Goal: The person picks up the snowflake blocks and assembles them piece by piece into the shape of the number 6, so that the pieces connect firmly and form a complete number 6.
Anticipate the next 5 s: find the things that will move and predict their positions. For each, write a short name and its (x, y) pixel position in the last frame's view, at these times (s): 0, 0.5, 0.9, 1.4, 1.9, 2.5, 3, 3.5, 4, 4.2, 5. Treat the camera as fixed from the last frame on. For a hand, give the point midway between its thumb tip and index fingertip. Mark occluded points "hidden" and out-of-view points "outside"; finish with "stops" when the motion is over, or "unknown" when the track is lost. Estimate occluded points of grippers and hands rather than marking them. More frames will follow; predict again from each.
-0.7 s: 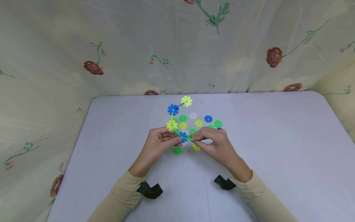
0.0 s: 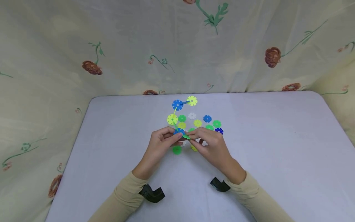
green snowflake block: (217, 124) (217, 124) (217, 124) (217, 124) (217, 124) (201, 130) (194, 133) (193, 134) (193, 134) (193, 134) (189, 138)
right hand: (192, 138) (215, 128) (220, 131) (220, 130) (219, 124) (204, 130) (197, 134) (196, 135) (196, 135) (196, 135) (190, 140)

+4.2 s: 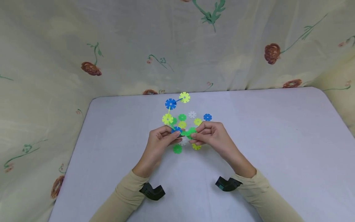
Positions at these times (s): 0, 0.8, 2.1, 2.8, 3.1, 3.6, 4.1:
snowflake block assembly: (168, 119) (170, 115) (165, 111) (165, 111) (163, 110) (166, 110) (167, 110)
green snowflake block: (185, 134) (181, 134) (177, 131) stops
green snowflake block: (191, 133) (188, 137) (184, 135) (183, 134) stops
white snowflake block: (184, 141) hidden hidden (192, 129) (191, 130) (188, 132) (187, 133)
right hand: (195, 134) (190, 139) (185, 140) (196, 130) (196, 131) (195, 133) (195, 134)

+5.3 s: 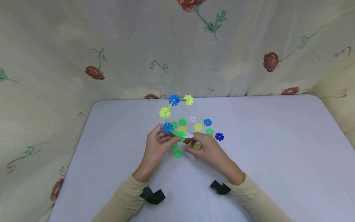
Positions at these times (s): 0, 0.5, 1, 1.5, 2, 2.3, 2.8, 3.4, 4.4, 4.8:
snowflake block assembly: (165, 112) (164, 113) (164, 112) (161, 112) (161, 112) (162, 112) (161, 115) (164, 112) (175, 104) (172, 103)
green snowflake block: (175, 133) (175, 132) (175, 132) (174, 131) (173, 131) (174, 132) (174, 133) (174, 132) (170, 126) (167, 124)
green snowflake block: (181, 136) (181, 136) (181, 136) (179, 134) (179, 135) (180, 135) (180, 136) (180, 135) (172, 133) (169, 131)
white snowflake block: (189, 135) (189, 135) (188, 135) (186, 135) (186, 135) (187, 135) (187, 135) (187, 135) (179, 135) (177, 134)
green snowflake block: (177, 153) (177, 153) (181, 153) (198, 130) (196, 131) (195, 131) (195, 132) (194, 133) (187, 136) (185, 135)
left hand: (181, 132) (180, 132) (180, 132) (178, 131) (179, 131) (179, 132) (181, 132) (180, 131) (187, 138) (186, 137)
right hand: (188, 145) (180, 152) (185, 149) (202, 129) (200, 130) (199, 129) (198, 130) (197, 131) (190, 135) (190, 134)

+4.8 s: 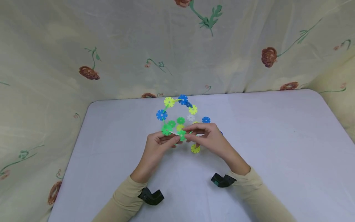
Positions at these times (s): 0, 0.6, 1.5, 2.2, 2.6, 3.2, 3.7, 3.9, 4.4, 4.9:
snowflake block assembly: (169, 102) (172, 101) (172, 100) (178, 101) (178, 101) (178, 102) (179, 101) (176, 99) (174, 99) (173, 99)
right hand: (188, 133) (195, 134) (197, 132) (193, 133) (192, 134) (191, 135) (188, 135) (188, 136) (186, 134) (192, 130)

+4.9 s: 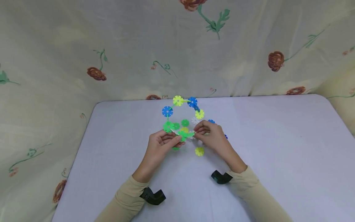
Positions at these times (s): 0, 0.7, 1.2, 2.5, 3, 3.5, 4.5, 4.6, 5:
snowflake block assembly: (178, 101) (178, 101) (179, 102) (190, 100) (187, 99) (181, 103) (184, 107) stops
green snowflake block: (168, 120) (168, 119) (168, 120) (173, 115) (171, 114) (164, 120) stops
white snowflake block: (175, 132) (175, 132) (175, 133) (175, 129) (173, 127) (167, 134) stops
green snowflake block: (182, 136) (182, 136) (182, 137) (180, 135) (177, 134) (172, 140) stops
green snowflake block: (190, 134) (189, 135) (189, 136) (187, 138) (184, 136) (180, 142) stops
white snowflake block: (195, 134) (198, 132) (196, 134) (194, 139) (192, 138) (188, 141) stops
right hand: (196, 132) (203, 130) (201, 133) (202, 125) (200, 127) (195, 132) (200, 135) stops

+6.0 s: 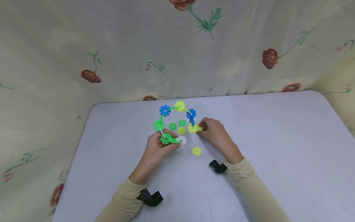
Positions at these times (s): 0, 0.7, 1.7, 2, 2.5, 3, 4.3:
green snowflake block: (162, 118) (163, 116) (164, 113) (163, 113) (161, 112) (156, 110) (158, 110)
green snowflake block: (159, 125) (159, 123) (159, 118) (159, 118) (158, 117) (152, 116) (154, 116)
white snowflake block: (162, 132) (162, 130) (160, 126) (160, 126) (159, 125) (155, 123) (156, 123)
green snowflake block: (166, 139) (165, 137) (162, 134) (162, 134) (161, 133) stops
green snowflake block: (174, 141) (173, 140) (170, 139) (170, 139) (168, 138) stops
white snowflake block: (182, 141) (180, 141) (176, 141) (176, 141) (175, 139) stops
yellow snowflake block: (199, 128) (198, 134) (185, 142) (184, 141) (183, 138) (181, 134) (182, 135)
left hand: (182, 138) (182, 139) (180, 139) (180, 138) (179, 137) (176, 134) (177, 135)
right hand: (201, 129) (198, 134) (187, 140) (186, 139) (185, 136) (184, 146) (177, 144)

